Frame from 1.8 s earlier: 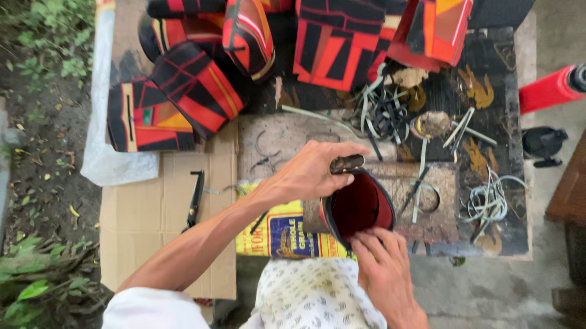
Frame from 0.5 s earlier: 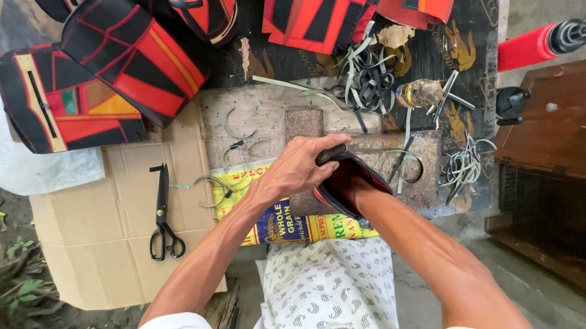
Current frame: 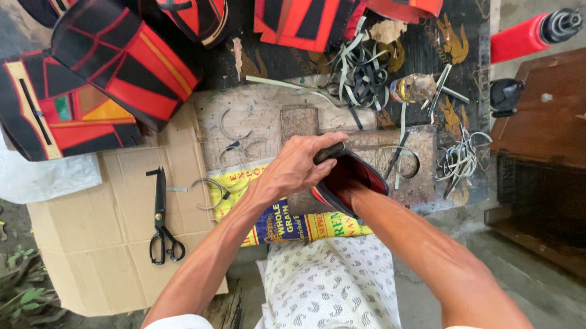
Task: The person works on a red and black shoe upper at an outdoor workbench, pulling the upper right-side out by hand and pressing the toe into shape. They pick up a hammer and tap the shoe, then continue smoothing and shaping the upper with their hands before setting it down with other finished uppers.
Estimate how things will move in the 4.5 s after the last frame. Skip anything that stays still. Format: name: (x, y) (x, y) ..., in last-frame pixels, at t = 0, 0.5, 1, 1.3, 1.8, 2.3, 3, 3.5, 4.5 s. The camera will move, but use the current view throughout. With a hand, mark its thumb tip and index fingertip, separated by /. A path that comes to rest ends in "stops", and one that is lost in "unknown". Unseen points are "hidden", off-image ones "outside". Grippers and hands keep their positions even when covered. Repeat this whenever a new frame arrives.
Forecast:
left hand: (333, 163)/(345, 135) (332, 165)/(344, 138) (329, 165)/(342, 138) (326, 165)/(341, 139) (323, 165)/(341, 141) (321, 165)/(340, 140) (323, 164)/(341, 140) (325, 163)/(342, 138) (328, 163)/(345, 138)
right hand: (313, 168)/(305, 157) (314, 170)/(307, 163) (310, 168)/(302, 157) (308, 157)/(299, 149) (315, 176)/(309, 166) (308, 173)/(301, 165) (310, 168)/(304, 159) stops

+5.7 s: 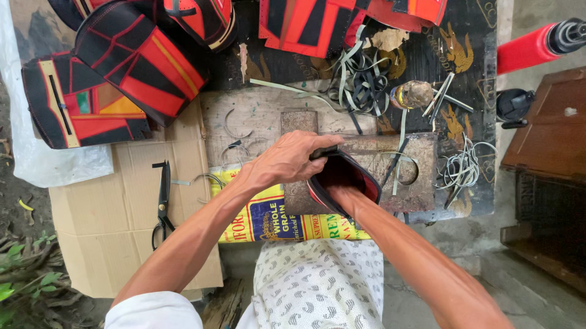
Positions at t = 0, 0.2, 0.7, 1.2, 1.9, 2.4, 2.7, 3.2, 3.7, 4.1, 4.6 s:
red and black patchwork leather pouch (upper): (344, 183) (344, 183) (341, 181) (341, 210) (377, 241) (346, 233) (345, 233) (445, 249) (496, 253) (431, 228) (427, 225)
dark metal bar hammer: (324, 152) (323, 152) (323, 149) (313, 167) (345, 212) (328, 189) (329, 189) (445, 212) (536, 207) (464, 173) (458, 173)
left hand: (323, 163)/(340, 138) (322, 163)/(340, 139) (319, 161)/(337, 137) (313, 182)/(339, 152) (346, 242)/(402, 181) (328, 207)/(356, 169) (329, 209)/(354, 171) (441, 240)/(511, 185) (524, 226)/outside (460, 191)/(502, 172) (456, 191)/(494, 169)
right hand: (313, 168)/(309, 160) (311, 165)/(307, 157) (319, 169)/(314, 160) (359, 260)/(350, 243) (385, 278)/(375, 268) (358, 277)/(349, 268) (355, 287)/(346, 272) (434, 294)/(415, 288) (440, 304)/(448, 287) (394, 281)/(396, 264) (390, 272)/(392, 257)

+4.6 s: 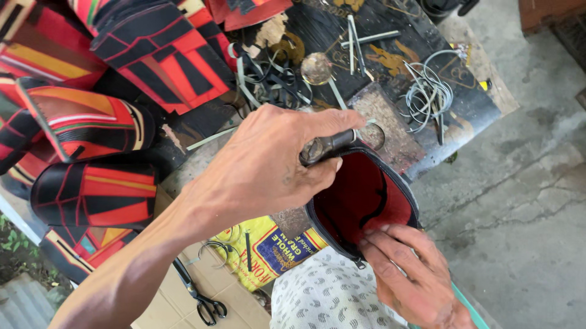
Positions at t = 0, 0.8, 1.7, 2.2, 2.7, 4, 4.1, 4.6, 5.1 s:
red and black patchwork leather pouch (upper): (362, 201) (331, 208) (336, 198) (340, 200) (342, 201) (306, 202) (295, 204) (273, 235) (292, 205)
dark metal bar hammer: (327, 147) (303, 176) (309, 170) (309, 175) (310, 176) (280, 173) (266, 175) (184, 234) (239, 194)
left hand: (337, 166)/(362, 119) (302, 191)/(313, 160) (305, 188)/(317, 157) (308, 190)/(318, 160) (309, 191)/(318, 161) (280, 189)/(289, 160) (269, 192)/(278, 162) (196, 248)/(193, 204) (246, 206)/(245, 175)
right hand: (380, 255)/(365, 243) (359, 247)/(347, 235) (318, 195)/(306, 181) (315, 193)/(303, 178) (315, 192)/(303, 175) (332, 250)/(306, 219) (336, 257)/(313, 231) (355, 250)/(339, 259) (349, 225)/(336, 228)

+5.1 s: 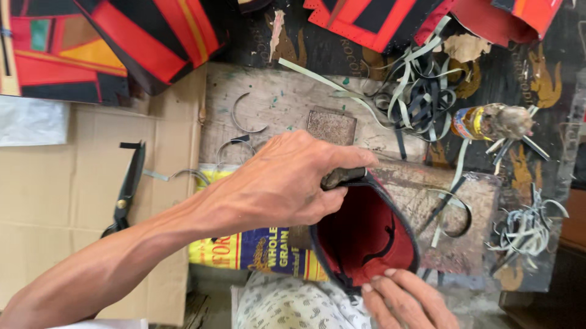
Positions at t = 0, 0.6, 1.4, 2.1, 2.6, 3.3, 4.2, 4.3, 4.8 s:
red and black patchwork leather pouch (upper): (364, 230) (361, 199) (369, 242) (372, 238) (373, 226) (372, 200) (381, 200) (377, 194) (379, 213)
dark metal bar hammer: (342, 175) (261, 141) (435, 232) (424, 219) (441, 191) (429, 229) (437, 245) (422, 251) (462, 230)
left hand: (342, 196)/(370, 163) (312, 217)/(313, 126) (449, 263)/(467, 206) (464, 245)/(472, 198) (459, 223)/(461, 183) (459, 252)/(454, 209) (449, 269)/(450, 225) (462, 272)/(464, 228) (467, 253)/(477, 210)
right hand: (381, 291)/(372, 285) (351, 258)/(350, 237) (363, 282)/(363, 266) (362, 273)/(366, 260) (377, 251)/(368, 236) (381, 244)/(380, 242) (376, 253)/(375, 246) (375, 252)/(377, 248) (370, 257)/(372, 249)

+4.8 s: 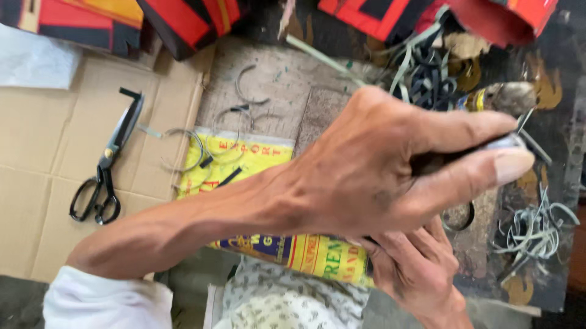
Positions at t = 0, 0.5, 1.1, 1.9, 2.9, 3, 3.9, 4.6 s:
red and black patchwork leather pouch (upper): (376, 181) (378, 203) (376, 179) (363, 95) (327, 155) (325, 161) (322, 159) (321, 155)
dark metal bar hammer: (462, 154) (448, 129) (418, 115) (289, 231) (301, 212) (294, 218) hidden hidden
left hand: (468, 170)/(479, 137) (453, 142)/(468, 113) (416, 142)/(433, 107) (335, 217)/(338, 181) (296, 227)/(301, 204) (294, 224)/(299, 206) (312, 201)/(314, 199) (297, 212)/(299, 198)
right hand: (364, 229)/(367, 215) (365, 239)/(374, 220) (413, 192)/(429, 175) (385, 144)/(418, 93) (346, 212)/(333, 157) (338, 228)/(329, 170) (317, 153)/(367, 76) (319, 157)/(350, 75)

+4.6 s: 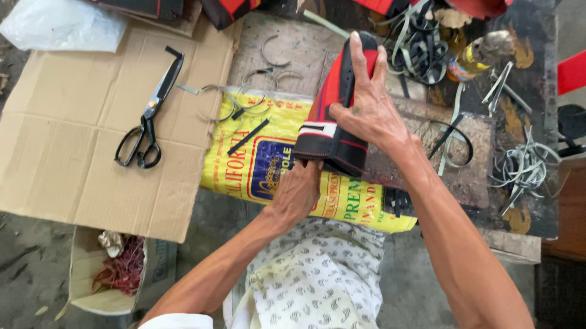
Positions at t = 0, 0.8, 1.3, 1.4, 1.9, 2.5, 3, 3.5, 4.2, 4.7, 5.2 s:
red and black patchwork leather pouch (upper): (339, 108) (338, 95) (335, 90) (335, 89) (334, 89) (334, 89) (332, 90) (333, 91) (331, 93) (333, 101) (331, 100)
dark metal bar hammer: hidden (310, 156) (302, 153) (304, 153) (300, 166) (292, 169) (298, 171) (299, 176) (306, 162) (308, 172) (309, 183)
left hand: (314, 173)/(315, 161) (301, 167)/(302, 157) (300, 169)/(300, 146) (299, 172)/(299, 145) (287, 198)/(288, 167) (279, 198)/(279, 168) (285, 203)/(285, 173) (282, 207)/(283, 176) (305, 186)/(306, 151) (321, 171)/(319, 170) (322, 162)/(319, 162)
right hand: (337, 111)/(363, 32) (322, 91)/(364, 11) (328, 82)/(349, 10) (329, 82)/(351, 10) (326, 81)/(346, 12) (325, 87)/(337, 16) (326, 91)/(342, 15) (325, 87)/(340, 12) (326, 89)/(342, 15) (324, 69)/(347, 4) (324, 67)/(342, 8)

